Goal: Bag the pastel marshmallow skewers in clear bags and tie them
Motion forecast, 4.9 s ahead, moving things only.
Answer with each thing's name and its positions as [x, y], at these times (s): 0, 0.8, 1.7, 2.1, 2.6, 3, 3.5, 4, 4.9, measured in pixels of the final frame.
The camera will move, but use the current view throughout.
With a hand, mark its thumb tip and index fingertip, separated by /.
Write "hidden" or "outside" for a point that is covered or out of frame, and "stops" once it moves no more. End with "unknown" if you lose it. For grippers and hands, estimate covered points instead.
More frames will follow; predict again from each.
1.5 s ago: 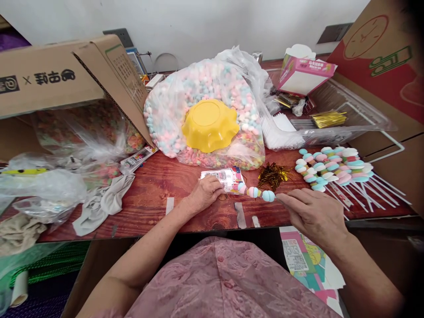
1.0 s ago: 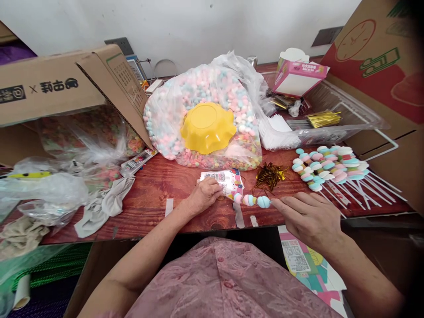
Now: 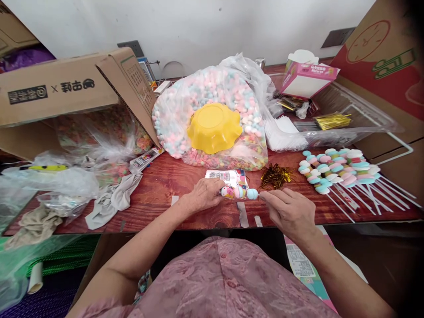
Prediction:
pastel marshmallow skewer: [240, 193] [234, 197] [226, 201] [225, 200] [225, 202] [220, 208] [215, 218] [212, 234] [216, 222]
clear printed candy bag: [229, 192] [226, 196] [222, 202] [220, 204] [221, 205] [214, 209] [180, 219] hidden hidden
left hand: [222, 194]/[221, 192] [223, 198]/[221, 197] [234, 210]/[231, 209] [227, 211]/[225, 202] [227, 213]/[223, 203] [222, 223]/[218, 208] [215, 220]/[214, 213] [225, 263]/[214, 245] [240, 247]/[242, 235]
right hand: [269, 199]/[260, 196] [262, 203]/[254, 202] [238, 200]/[234, 204] [251, 191]/[250, 196] [252, 197]/[251, 200] [250, 206]/[249, 210] [243, 223]/[239, 224] [241, 237]/[238, 239] [233, 228]/[227, 232]

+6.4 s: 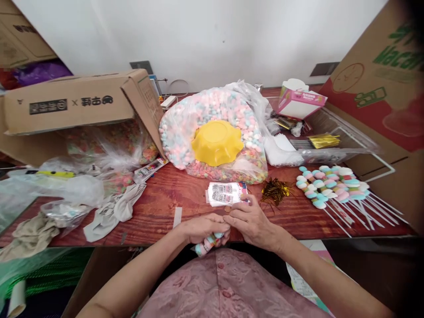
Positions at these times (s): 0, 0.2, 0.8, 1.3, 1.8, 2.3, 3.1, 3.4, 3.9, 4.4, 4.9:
pastel marshmallow skewer: [212, 240] [226, 227] [231, 232] [222, 217] [226, 222] [219, 225] [222, 224] [231, 218] [233, 221] [214, 252] [218, 242]
clear printed candy bag: [207, 245] [224, 228] [222, 225] [220, 223] [220, 230] [215, 233] [217, 234] [230, 221] [232, 224] [204, 251] [207, 238]
gold twist tie: hidden hidden hidden hidden [234, 207] [237, 211] [227, 209] [235, 212] [236, 215] [230, 241] [230, 248]
left hand: [232, 227]/[224, 240] [234, 233]/[228, 239] [233, 235]/[230, 242] [231, 202]/[227, 209] [238, 212]/[236, 217] [229, 208]/[226, 213] [230, 210]/[227, 220] [237, 213]/[235, 225] [240, 217]/[236, 230] [230, 260]/[231, 258] [221, 251]/[217, 250]
right hand: [235, 222]/[225, 223] [235, 225]/[236, 233] [235, 229]/[237, 238] [252, 192]/[249, 195] [237, 212]/[239, 218] [248, 218]/[244, 222] [234, 217]/[230, 211] [237, 218]/[238, 218] [236, 223]/[240, 227] [247, 261]/[233, 257] [235, 246]/[234, 250]

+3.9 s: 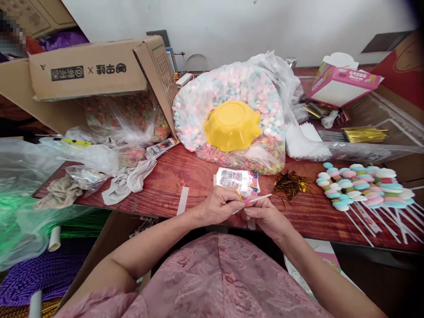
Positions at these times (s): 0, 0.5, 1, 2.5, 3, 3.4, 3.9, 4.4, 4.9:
pastel marshmallow skewer: [240, 207] [216, 232] [221, 224] hidden hidden hidden hidden hidden hidden
clear printed candy bag: [238, 209] [206, 229] [211, 218] hidden hidden hidden hidden hidden hidden
gold twist tie: [243, 201] [235, 225] [233, 231] hidden hidden hidden hidden hidden hidden
pastel marshmallow skewer: hidden hidden hidden hidden hidden hidden [283, 191] [292, 190] [282, 196]
left hand: [247, 204]/[242, 216] [232, 242]/[233, 240] [224, 232]/[219, 231] [219, 203]/[222, 204] [240, 189]/[242, 191] [236, 191]/[239, 194] [240, 186]/[240, 189] [238, 186]/[238, 192] [242, 188]/[240, 191]
right hand: [243, 208]/[246, 213] [250, 246]/[235, 240] [239, 230]/[237, 234] unknown

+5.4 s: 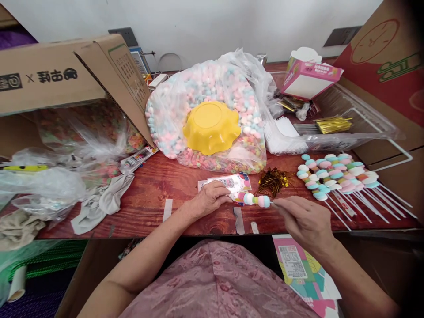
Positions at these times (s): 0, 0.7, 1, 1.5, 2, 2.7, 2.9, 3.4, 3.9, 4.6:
pastel marshmallow skewer: [252, 200] [239, 197] [232, 203] [228, 216] [225, 217] [226, 208] [228, 204] [240, 206] [232, 209] [224, 208]
clear printed candy bag: [230, 188] [225, 194] [224, 200] [221, 217] [219, 217] [216, 219] [218, 216] [226, 215] [221, 213] [211, 210]
left hand: [231, 198]/[230, 197] [233, 207]/[228, 197] [226, 208]/[221, 202] [238, 239]/[234, 222] unknown
right hand: [280, 205]/[273, 203] [265, 200]/[259, 201] [264, 207]/[258, 211] [252, 212]/[252, 217] [251, 215]/[247, 215] [243, 188]/[241, 188] [247, 180]/[247, 183] [263, 186]/[263, 190] [253, 190]/[254, 193] [252, 198]/[261, 197]

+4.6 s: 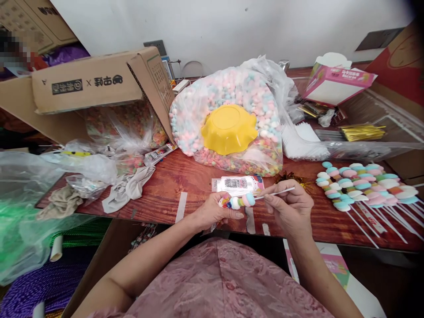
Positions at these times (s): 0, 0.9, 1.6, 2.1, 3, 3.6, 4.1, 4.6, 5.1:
pastel marshmallow skewer: [238, 202] [243, 211] [246, 211] [240, 209] [242, 206] [229, 195] [222, 199] [224, 196] [219, 198]
clear printed candy bag: [225, 204] [232, 219] [216, 232] [218, 234] [207, 178] [209, 180] [206, 180] [208, 179] [204, 178]
left hand: [246, 218]/[240, 208] [248, 241]/[242, 228] [248, 245]/[239, 233] [253, 244]/[244, 227] [235, 198]/[250, 196] [214, 166]/[217, 176] [215, 172]/[214, 184] [222, 175]/[226, 190] [216, 172]/[212, 186]
right hand: [266, 195]/[276, 195] [263, 194]/[270, 196] [261, 184]/[267, 182] [253, 187]/[261, 187] [250, 212]/[247, 221] [249, 214]/[244, 210] [235, 213]/[238, 223] [232, 208]/[225, 207] [231, 212]/[232, 224]

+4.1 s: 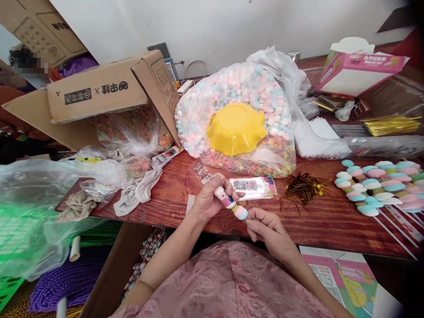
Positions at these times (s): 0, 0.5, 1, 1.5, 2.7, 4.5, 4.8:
pastel marshmallow skewer: [231, 204] [233, 201] [228, 203] [227, 196] [225, 200] [246, 224] [263, 224]
clear printed candy bag: [213, 185] [216, 184] [212, 182] [208, 183] [211, 183] hidden [285, 230]
left hand: [223, 177]/[222, 188] [230, 180]/[235, 194] [224, 176]/[220, 190] [224, 178]/[224, 185] [224, 182]/[224, 194] unknown
right hand: [246, 219]/[249, 230] [242, 213]/[235, 212] [241, 218]/[243, 231] [243, 209]/[237, 213] [230, 207]/[227, 213] [251, 228]/[245, 227] [256, 232]/[236, 216]

